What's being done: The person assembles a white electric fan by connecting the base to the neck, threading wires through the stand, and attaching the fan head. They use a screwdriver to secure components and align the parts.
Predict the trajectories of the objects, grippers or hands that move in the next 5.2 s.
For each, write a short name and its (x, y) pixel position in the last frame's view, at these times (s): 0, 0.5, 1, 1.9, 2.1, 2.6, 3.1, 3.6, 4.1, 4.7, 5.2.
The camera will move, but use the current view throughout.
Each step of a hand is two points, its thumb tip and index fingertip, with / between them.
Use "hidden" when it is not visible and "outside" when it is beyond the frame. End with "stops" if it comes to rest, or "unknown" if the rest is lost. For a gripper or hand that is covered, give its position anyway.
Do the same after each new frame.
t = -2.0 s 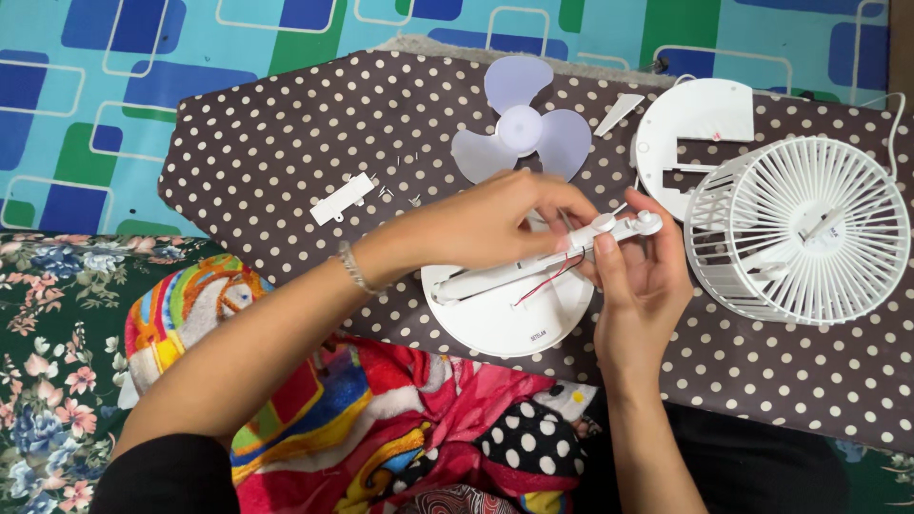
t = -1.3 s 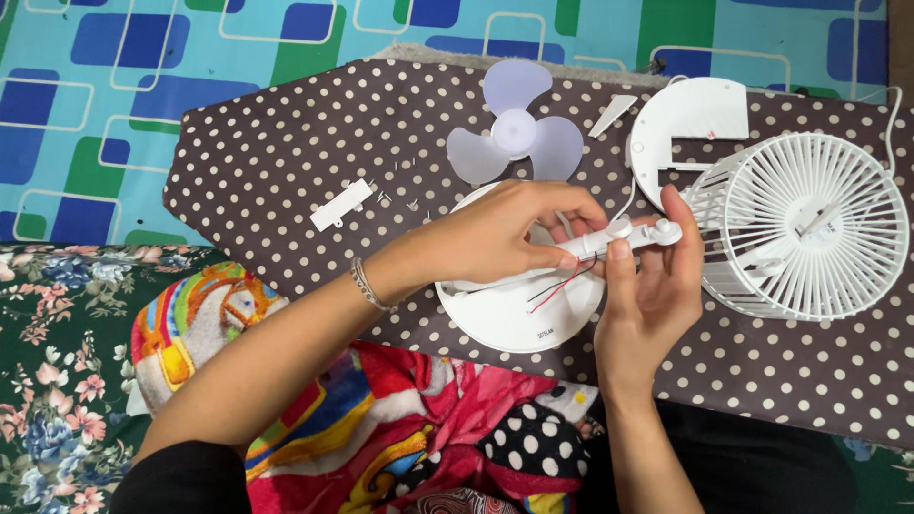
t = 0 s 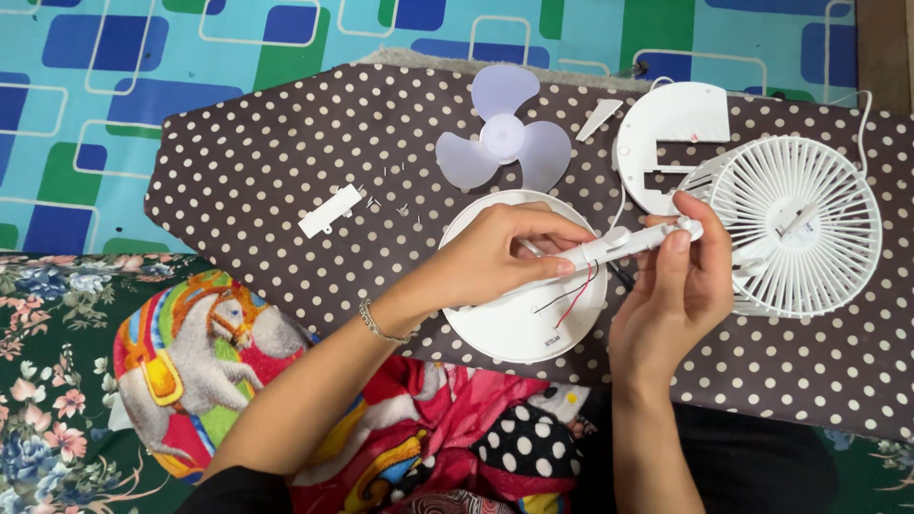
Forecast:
white fan neck with wires: (578, 257) (566, 257) (571, 263) (573, 254) (570, 251) (570, 251) (571, 249) (571, 247) (583, 249) (574, 256) (553, 287)
round white fan base: (523, 278) (516, 271) (514, 280) (528, 270) (525, 267) (526, 266) (526, 264) (527, 261) (529, 265) (515, 265) (488, 274)
long white neck cover strip: (636, 243) (629, 242) (627, 252) (632, 244) (629, 244) (627, 240) (626, 234) (627, 237) (636, 234) (636, 252) (597, 301)
left hand: (575, 269)/(598, 236) (534, 277)/(563, 235) (565, 268)/(576, 252) (528, 278)/(534, 244) (524, 277)/(534, 237) (525, 277)/(533, 247) (528, 274)/(532, 245) (528, 272)/(537, 240) (531, 275)/(540, 238) (525, 286)/(531, 251) (515, 306)/(524, 275)
right hand: (683, 233)/(683, 200) (669, 228)/(669, 208) (668, 245)/(666, 217) (684, 229)/(681, 212) (682, 230)/(676, 212) (678, 226)/(674, 206) (651, 224)/(649, 212) (644, 230)/(679, 210) (657, 222)/(693, 215) (646, 239)/(668, 220) (611, 315)/(642, 304)

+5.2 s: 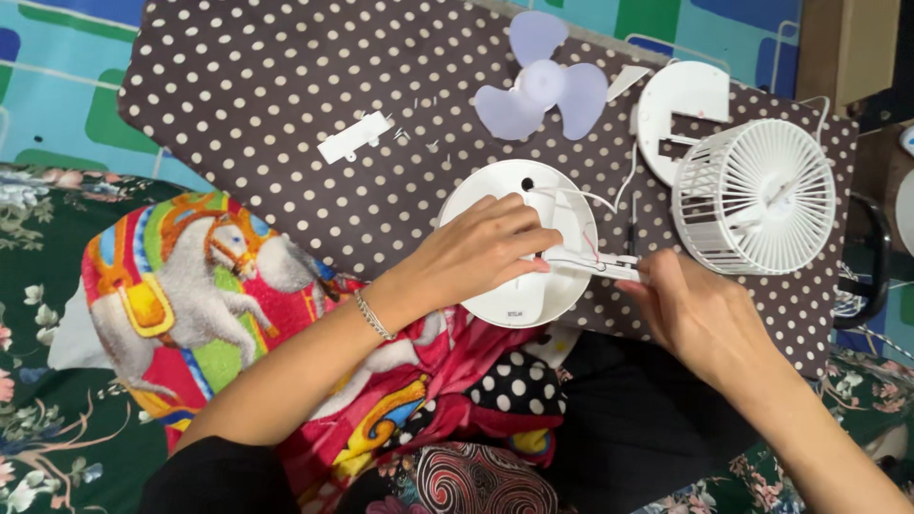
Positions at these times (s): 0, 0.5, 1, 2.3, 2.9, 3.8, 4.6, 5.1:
white fan neck with wires: (578, 258) (582, 236) (578, 226) (565, 219) (570, 217) (561, 221) stops
round white fan base: (517, 243) (493, 236) (493, 230) (492, 233) (490, 232) (484, 233) (491, 231) (492, 224)
long white neck cover strip: (614, 273) (619, 266) (620, 263) (603, 223) (626, 216) (604, 224) (584, 259) (587, 282)
left hand: (544, 275)/(554, 246) (521, 263)/(527, 231) (520, 255)/(524, 225) (492, 240)/(513, 209) (520, 251)/(531, 205) (517, 254)/(528, 210) (504, 249)/(503, 209) (496, 244)/(493, 215)
right hand: (626, 285)/(658, 276) (650, 285)/(666, 266) (573, 281)/(613, 258) (593, 223)/(605, 227) (602, 217)/(611, 222) (601, 219)/(610, 228) (575, 218)/(588, 232) (577, 223)/(591, 233)

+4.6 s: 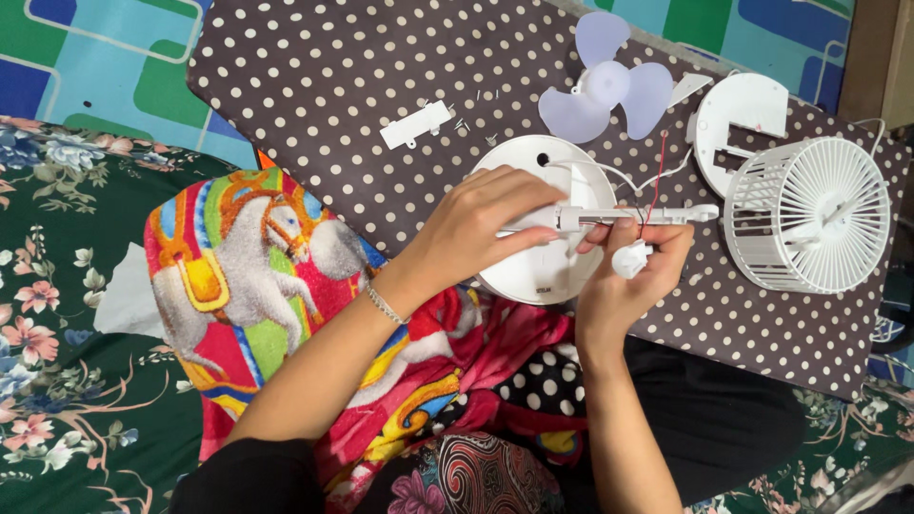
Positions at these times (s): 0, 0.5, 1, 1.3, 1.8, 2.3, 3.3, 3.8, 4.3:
round white fan base: (538, 220) (539, 213) (534, 210) (536, 206) (537, 199) (540, 209) stops
long white neck cover strip: (630, 258) (630, 282) (635, 303) (640, 315) (630, 288) (637, 307) (664, 302) (645, 300) (644, 309)
left hand: (553, 241)/(559, 199) (543, 235)/(544, 204) (540, 241)/(536, 211) (542, 240)/(534, 212) (549, 233)/(541, 216) (548, 235)/(541, 212) (547, 234)/(538, 209) (548, 237)/(544, 214) (551, 236)/(544, 217)
right hand: (626, 216)/(638, 231) (627, 221)/(640, 233) (631, 231)/(646, 239) (632, 229)/(654, 240) (622, 215)/(636, 230) (634, 228)/(651, 237) (633, 245)/(638, 233) (635, 224)/(653, 227) (631, 217)/(642, 233)

